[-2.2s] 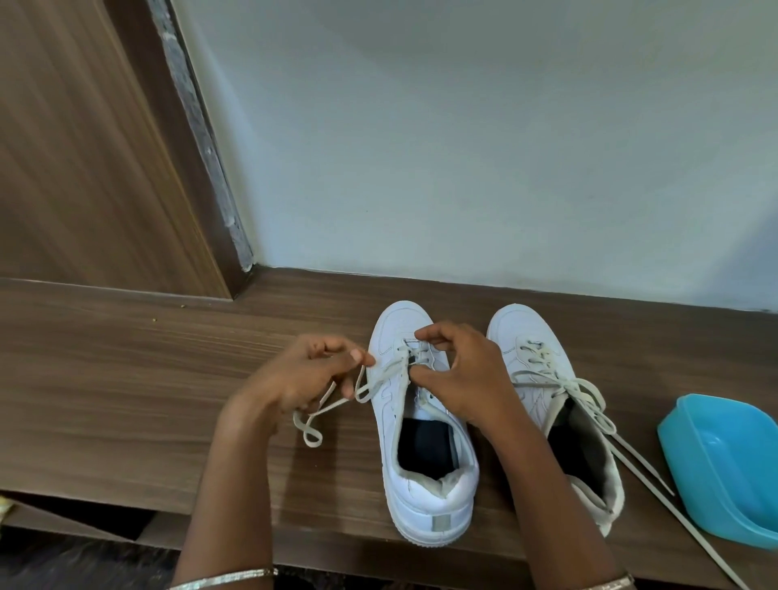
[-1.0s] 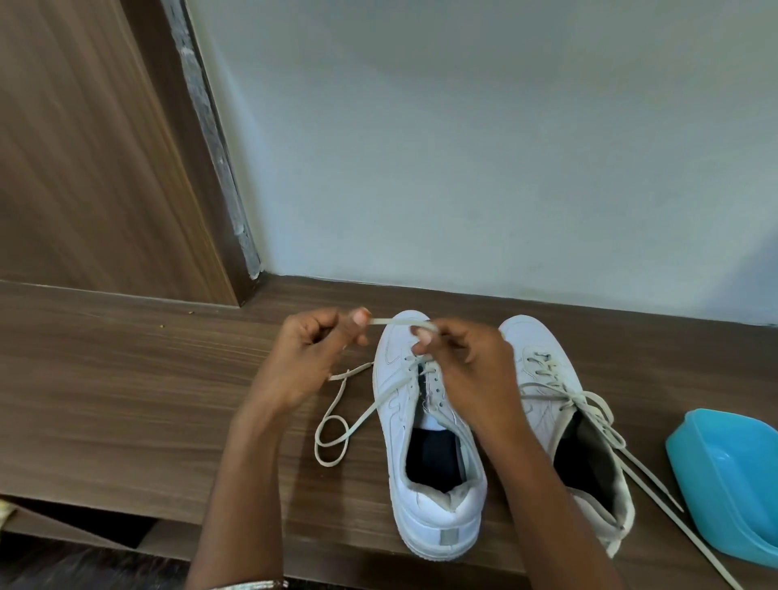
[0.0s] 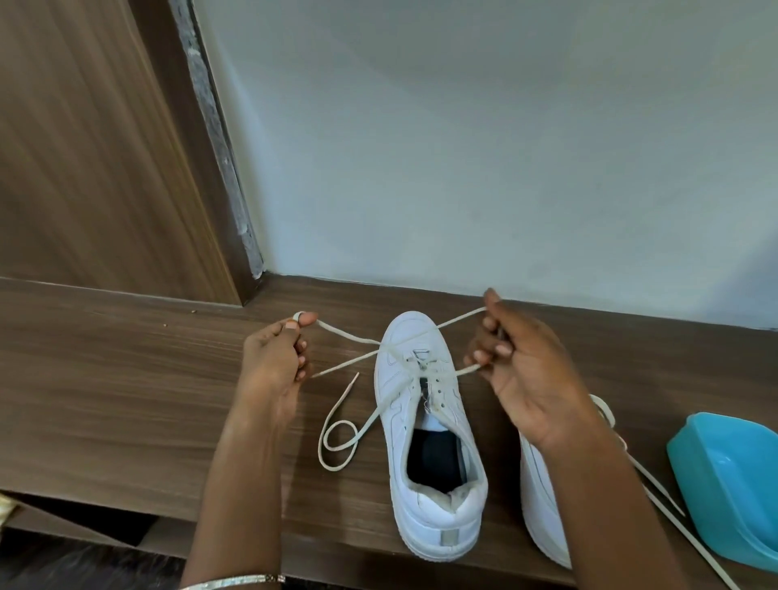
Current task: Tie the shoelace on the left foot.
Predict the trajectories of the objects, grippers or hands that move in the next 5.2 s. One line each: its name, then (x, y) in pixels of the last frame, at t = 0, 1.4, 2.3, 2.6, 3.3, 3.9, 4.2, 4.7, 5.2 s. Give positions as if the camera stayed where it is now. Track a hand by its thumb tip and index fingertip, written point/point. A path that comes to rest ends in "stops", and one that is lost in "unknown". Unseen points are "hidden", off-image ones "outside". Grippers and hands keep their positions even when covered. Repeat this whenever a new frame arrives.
off-white shoelace: (399, 371) (395, 383) (440, 373) (441, 373) (443, 375) (437, 374) (426, 375) stops
left hand: (293, 327)/(315, 320) (407, 335)/(408, 334) (428, 371)/(428, 383) (428, 381)/(428, 390) (443, 384)/(427, 381) (431, 378)/(422, 362) (403, 325)/(402, 337) (410, 384)/(382, 390) (424, 402)/(397, 412)
right hand: (487, 292)/(490, 327) (425, 399)/(443, 365) (453, 388)/(446, 384) (454, 389)/(446, 382) (449, 386)/(444, 384) (448, 368)/(445, 375) (524, 321)/(510, 323) (447, 386)/(442, 379) (549, 310)/(559, 325)

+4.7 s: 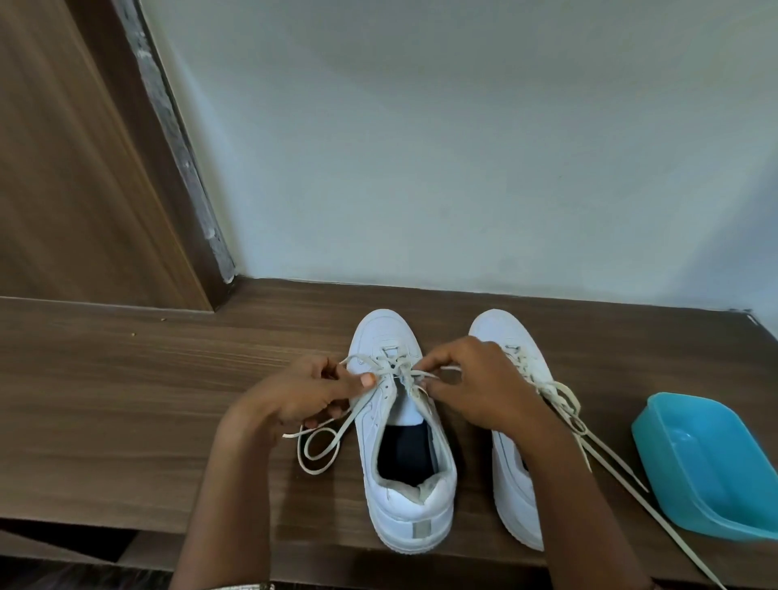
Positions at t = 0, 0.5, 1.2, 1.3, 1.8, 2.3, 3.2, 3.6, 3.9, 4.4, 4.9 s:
white sneaker: (402, 431) (403, 430) (402, 431) (403, 431) (403, 431) (403, 431) (407, 425) (413, 411) stops
off-white shoelace: (391, 371) (394, 371) (391, 369) (393, 369) (392, 369) (393, 368) (398, 363) (406, 353) (408, 355) (414, 357) (394, 363)
left hand: (380, 380)/(353, 388) (393, 398)/(368, 409) (376, 408)/(338, 399) (376, 407)/(334, 390) (379, 403)/(369, 393) (375, 389)/(370, 395) (383, 369)/(380, 375) (377, 352)/(381, 369) (400, 363)/(382, 356) (397, 381)/(389, 376) (387, 383)/(392, 376)
right hand: (417, 381)/(412, 374) (512, 301)/(520, 315) (453, 323)/(449, 336) (479, 310)/(481, 324) (408, 375)/(401, 363) (449, 328)/(443, 340) (440, 357)/(442, 363) (451, 355)/(450, 358) (445, 359)/(460, 302) (449, 334)/(457, 330) (399, 358)/(400, 356)

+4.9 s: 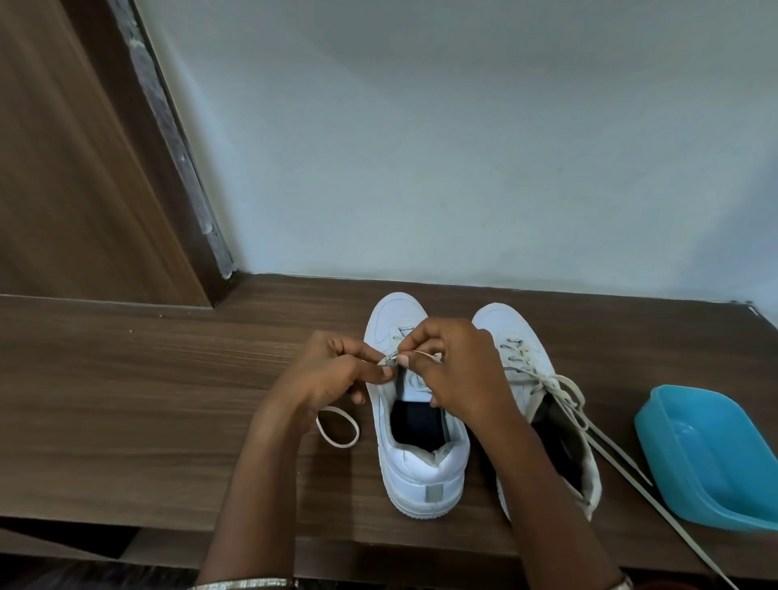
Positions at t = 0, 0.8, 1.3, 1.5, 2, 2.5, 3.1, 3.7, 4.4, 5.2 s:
off-white shoelace: (395, 358) (393, 356) (377, 365) (370, 367) (372, 367) (379, 364) (366, 361) (385, 363) (379, 361) (372, 379)
left hand: (388, 378)/(393, 370) (386, 364)/(391, 360) (332, 317)/(340, 319) (316, 308)/(323, 313) (345, 325)/(346, 342) (380, 372)/(373, 367) (276, 291)/(278, 315) (385, 371)/(377, 371) (366, 313)/(353, 329) (372, 353)/(376, 355)
right hand: (400, 352)/(402, 351) (391, 364)/(396, 353) (396, 367)/(407, 346) (395, 361)/(410, 344) (397, 395)/(421, 328) (397, 396)/(428, 321) (399, 394)/(432, 320) (400, 393)/(428, 334) (395, 398)/(419, 342) (387, 372)/(404, 356)

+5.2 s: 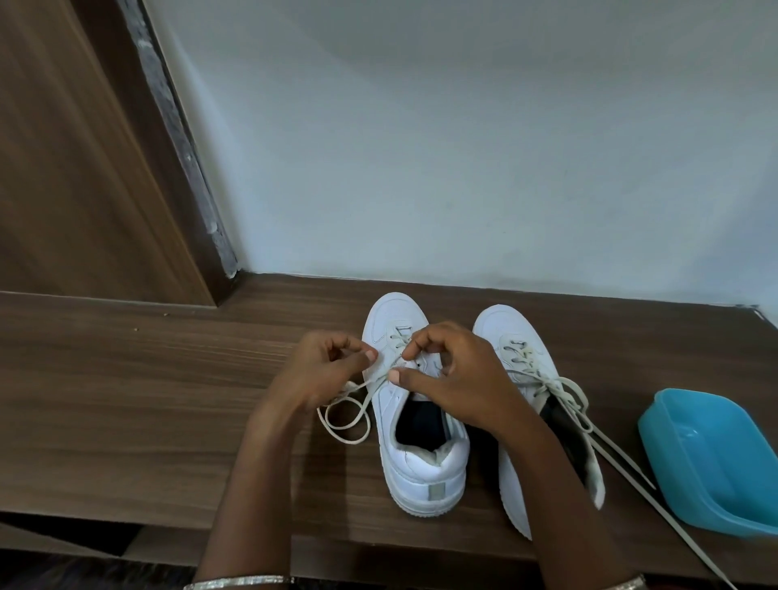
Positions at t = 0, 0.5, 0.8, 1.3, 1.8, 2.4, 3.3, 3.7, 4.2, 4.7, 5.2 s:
off-white shoelace: (376, 380) (402, 358) (392, 362) (371, 347) (377, 370) (391, 343) (390, 363) (393, 368) (422, 357) stops
left hand: (375, 354)/(379, 356) (408, 365)/(391, 371) (389, 344)/(381, 358) (379, 304)/(400, 280) (358, 315)/(359, 291) (327, 348)/(329, 340) (397, 328)/(399, 327) (403, 349)/(406, 340) (411, 358)/(411, 359) stops
right hand: (391, 373)/(407, 357) (410, 394)/(416, 346) (424, 376)/(421, 356) (398, 334)/(401, 341) (396, 326)/(388, 358) (497, 290)/(475, 294) (404, 373)/(416, 339) (422, 376)/(430, 373) (441, 361)/(430, 367) (440, 349)/(430, 364) (436, 361)/(429, 364)

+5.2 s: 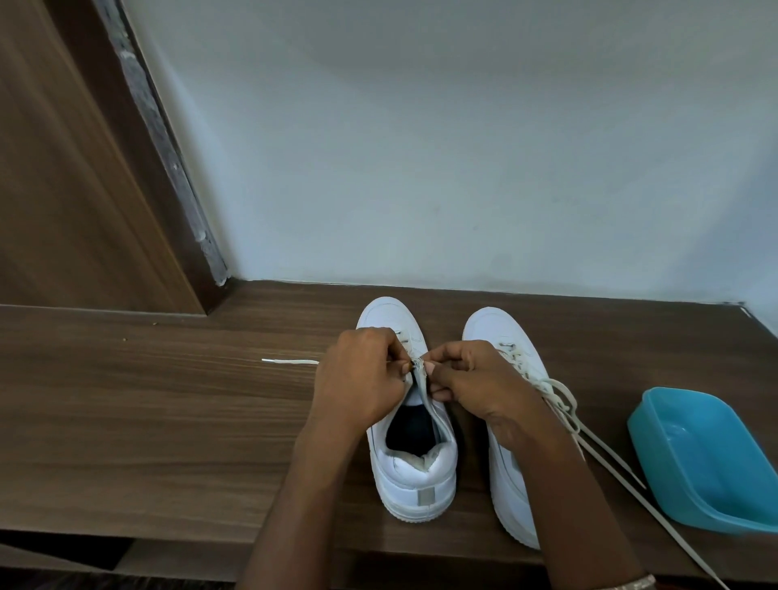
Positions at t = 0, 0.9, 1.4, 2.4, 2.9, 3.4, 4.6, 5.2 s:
off-white shoelace: (415, 360) (414, 360) (408, 361) (407, 358) (405, 358) (410, 355) (399, 352) (395, 365)
left hand: (401, 363)/(404, 363) (414, 360)/(397, 350) (419, 386)/(395, 327) (403, 393)/(379, 325) (410, 396)/(390, 332) (413, 394)/(387, 350) (389, 388)/(383, 382) (388, 388)/(382, 379)
right hand: (425, 365)/(418, 368) (434, 355)/(427, 358) (530, 302)/(533, 301) (531, 279)/(546, 308) (425, 360)/(436, 370) (444, 335)/(450, 329) (422, 339)/(407, 318) (397, 379)/(400, 371)

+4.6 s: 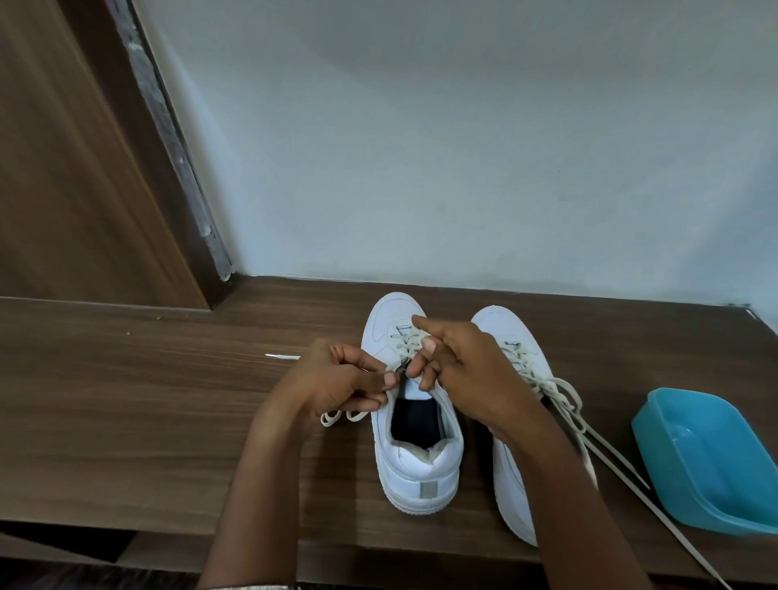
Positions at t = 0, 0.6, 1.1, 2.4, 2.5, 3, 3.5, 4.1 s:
off-white shoelace: (405, 349) (401, 362) (399, 360) (373, 370) (367, 364) (373, 379) (365, 386) (380, 404)
left hand: (394, 386)/(388, 380) (393, 386)/(387, 376) (390, 375)/(394, 368) (335, 310)/(347, 338) (325, 292)/(332, 323) (377, 348)/(363, 377) (373, 325)/(372, 366) (384, 409)/(371, 412)
right hand: (428, 337)/(413, 315) (402, 377)/(406, 369) (394, 380)/(406, 365) (398, 382)/(415, 334) (399, 384)/(414, 334) (401, 389)/(417, 337) (402, 389)/(418, 345) (401, 398)/(414, 344)

